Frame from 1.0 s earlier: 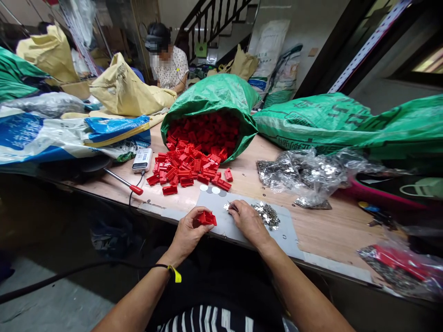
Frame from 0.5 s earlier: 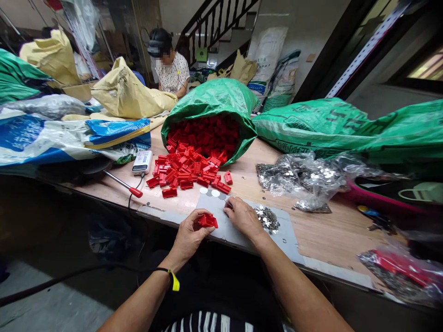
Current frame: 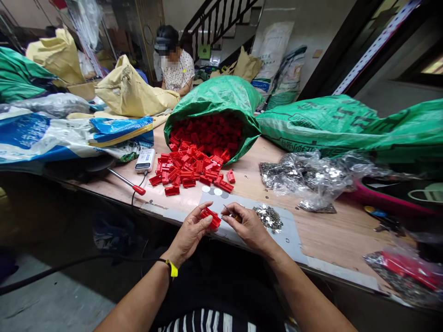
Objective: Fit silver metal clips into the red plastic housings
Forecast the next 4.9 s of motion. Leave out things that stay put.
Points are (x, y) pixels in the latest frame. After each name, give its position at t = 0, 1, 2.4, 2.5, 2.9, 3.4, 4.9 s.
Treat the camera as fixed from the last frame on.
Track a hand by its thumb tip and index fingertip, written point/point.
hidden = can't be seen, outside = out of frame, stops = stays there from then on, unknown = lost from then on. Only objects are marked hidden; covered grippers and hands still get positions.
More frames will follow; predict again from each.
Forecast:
red plastic housing: (211, 219) (217, 226) (213, 219) (221, 224) (214, 215) (219, 220) (222, 234)
small yellow-handled screwdriver: (230, 213) hidden hidden hidden hidden (248, 224) (240, 231)
silver metal clip: (222, 214) (225, 229) hidden hidden hidden hidden hidden
silver metal clip: hidden hidden hidden hidden hidden (234, 220) (229, 229)
left hand: (212, 217)/(211, 201) (218, 227)/(218, 212) (216, 223)/(224, 212) (219, 224)/(232, 217) (214, 218)/(222, 207) (222, 226)/(221, 213) (227, 242)/(226, 228)
right hand: (223, 216)/(223, 215) (227, 233)/(226, 227) (261, 221)/(259, 220) (261, 222)/(259, 221) (257, 221)/(255, 221) (238, 221)/(236, 221) (228, 233)/(233, 230)

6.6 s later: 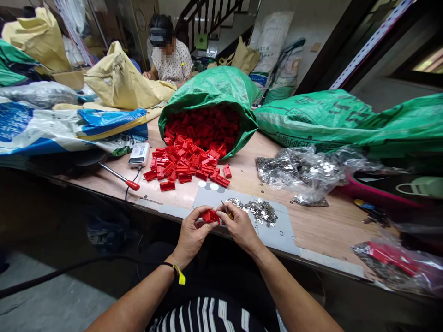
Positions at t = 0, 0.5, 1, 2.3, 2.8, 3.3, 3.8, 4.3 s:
red plastic housing: (210, 217) (210, 218) (212, 217) (207, 215) (207, 215) (200, 209) (204, 213) (207, 218)
small yellow-handled screwdriver: (228, 211) (229, 216) (228, 214) (216, 223) (215, 223) (221, 216) hidden hidden
left hand: (216, 222)/(212, 210) (216, 223)/(214, 211) (215, 222)/(214, 205) (211, 222)/(216, 209) (210, 222)/(215, 212) (207, 211)/(205, 205) (200, 206)/(202, 210) (205, 212)/(204, 218)
right hand: (219, 211)/(218, 215) (220, 216)/(218, 216) (222, 212)/(221, 214) (222, 224)/(214, 222) (219, 224)/(214, 225) (223, 219)/(217, 214) (212, 221)/(205, 208) (215, 220)/(208, 220)

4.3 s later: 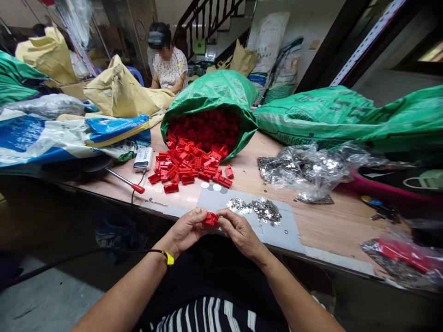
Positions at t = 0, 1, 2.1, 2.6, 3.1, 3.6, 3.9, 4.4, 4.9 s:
red plastic housing: (210, 219) (299, 277) hidden hidden hidden hidden hidden hidden hidden
red plastic housing: (171, 188) (171, 188) (174, 187) (191, 196) (227, 227) (223, 224) (225, 226) (226, 228) (228, 228)
small yellow-handled screwdriver: hidden (322, 293) hidden (308, 285) (268, 224) (273, 226) (257, 230) (245, 230) (253, 228)
silver metal clip: hidden hidden hidden hidden (261, 218) (256, 217) (240, 224) (234, 224) hidden
left hand: (208, 213)/(208, 219) (138, 281)/(134, 286) (176, 192)/(173, 180) (194, 198)/(190, 189) (225, 220)/(225, 216) (231, 230)/(224, 219) (233, 231)/(228, 220) (234, 233)/(231, 222) (235, 234)/(230, 222)
right hand: (219, 220)/(212, 220) (301, 286)/(306, 288) (306, 281)/(323, 297) (290, 278)/(296, 289) (262, 222)/(261, 221) (261, 221)/(260, 220) (246, 227)/(244, 228) (240, 229)/(233, 230) (239, 224)/(241, 225)

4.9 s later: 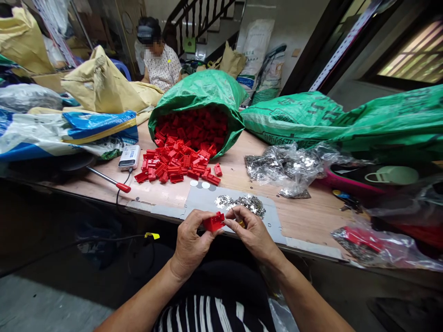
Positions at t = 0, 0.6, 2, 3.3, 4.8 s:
red plastic housing: (215, 222) (216, 225) (217, 237) (208, 223) (208, 224)
small yellow-handled screwdriver: (239, 221) hidden (235, 232) (228, 221) (219, 232)
left hand: (222, 228)/(217, 216) (221, 232)/(216, 222) (221, 245)/(215, 231) (213, 229)/(210, 211) (212, 228)/(211, 211)
right hand: (226, 219)/(228, 219) (224, 220)/(227, 222) (228, 237)/(226, 231) (214, 225)/(220, 223) (219, 234)/(212, 234)

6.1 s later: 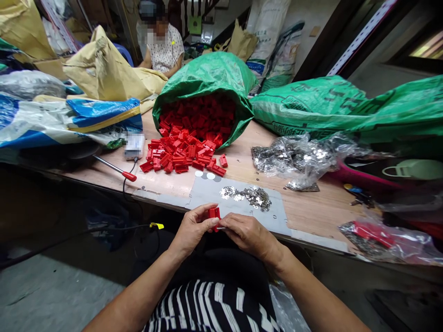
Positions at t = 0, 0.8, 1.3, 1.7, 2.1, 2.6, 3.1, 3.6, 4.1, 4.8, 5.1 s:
red plastic housing: (215, 216) (212, 215) (216, 216) (211, 212) (208, 205) (208, 205) (207, 205) (205, 207) (213, 216) (206, 206) (208, 207)
small yellow-handled screwdriver: (221, 228) (225, 225) (231, 218) (229, 212) (221, 210) (217, 211) (216, 210) (223, 214) (223, 213) (223, 212) (217, 213)
left hand: (220, 219)/(218, 204) (216, 214)/(215, 203) (218, 220)/(217, 202) (219, 219)/(216, 205) (212, 210)/(214, 197) (212, 211)/(214, 198) (213, 211)/(215, 200) (210, 203)/(207, 203) (209, 206)/(210, 210) (212, 212)/(212, 198) (213, 213)/(217, 201)
right hand: (225, 228)/(216, 229) (227, 227)/(218, 225) (228, 221)/(227, 216) (225, 214)/(223, 210) (224, 212)/(219, 207) (221, 212)/(216, 211) (220, 210)/(216, 213) (225, 215)/(218, 204) (223, 221)/(214, 210) (225, 215)/(218, 212) (222, 214)/(216, 212)

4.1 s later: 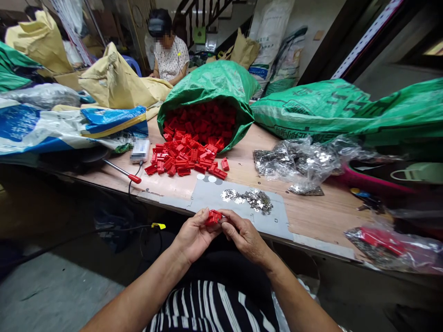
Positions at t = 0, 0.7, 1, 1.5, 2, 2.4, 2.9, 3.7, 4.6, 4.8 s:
red plastic housing: (213, 218) (207, 208) (209, 209) (209, 210) (209, 211) (211, 213) (214, 219) (286, 260) hidden hidden
small yellow-handled screwdriver: (223, 216) (224, 215) (218, 215) (217, 215) (219, 214) (223, 221) (255, 242) (305, 276) (289, 276) (282, 269)
left hand: (209, 208)/(211, 211) (213, 215)/(213, 201) (214, 216)/(217, 203) (214, 216)/(217, 204) (214, 217)/(216, 206) (210, 205)/(208, 211) (209, 209)/(212, 213) (222, 241)/(222, 239) (215, 237)/(214, 235) (216, 238)/(214, 236)
right hand: (223, 223)/(214, 212) (225, 217)/(219, 214) (223, 216)/(217, 214) (222, 215)/(217, 216) (221, 215)/(216, 214) (224, 222)/(217, 208) (224, 217)/(215, 214) (288, 266)/(287, 265) (277, 264)/(275, 262) (271, 258)/(268, 254)

